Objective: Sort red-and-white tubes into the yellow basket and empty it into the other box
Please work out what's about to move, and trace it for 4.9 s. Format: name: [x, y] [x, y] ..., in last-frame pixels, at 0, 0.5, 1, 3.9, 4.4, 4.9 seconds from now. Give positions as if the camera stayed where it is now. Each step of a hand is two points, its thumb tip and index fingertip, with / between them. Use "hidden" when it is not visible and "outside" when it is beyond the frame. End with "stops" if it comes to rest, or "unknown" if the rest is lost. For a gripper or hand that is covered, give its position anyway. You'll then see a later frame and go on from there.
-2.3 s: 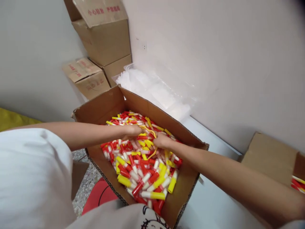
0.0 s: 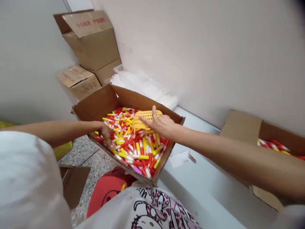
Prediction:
yellow plastic basket: [147, 119] [144, 124] [147, 129] [132, 119] [137, 123] [134, 129]
right hand: [154, 127]/[141, 117] [155, 133]/[145, 120] [149, 131]/[146, 131] [143, 122]/[131, 116] [146, 135]/[142, 122] [138, 129]/[137, 130]

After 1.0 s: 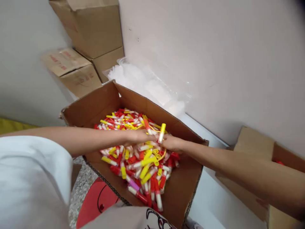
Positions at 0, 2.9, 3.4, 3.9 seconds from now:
yellow plastic basket: [153, 144] [136, 129] [142, 135] [138, 142]
right hand: [157, 148]/[152, 146] [149, 134]/[136, 125] [152, 150]/[146, 132] [143, 143]/[142, 144]

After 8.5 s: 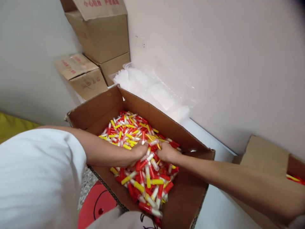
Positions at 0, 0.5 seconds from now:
yellow plastic basket: [151, 143] [137, 138]
bunch of red, white and yellow tubes: [148, 157] [135, 142]
left hand: [149, 141]/[147, 143] [140, 130]/[142, 121]
right hand: [156, 155]/[153, 151] [146, 141]/[143, 139]

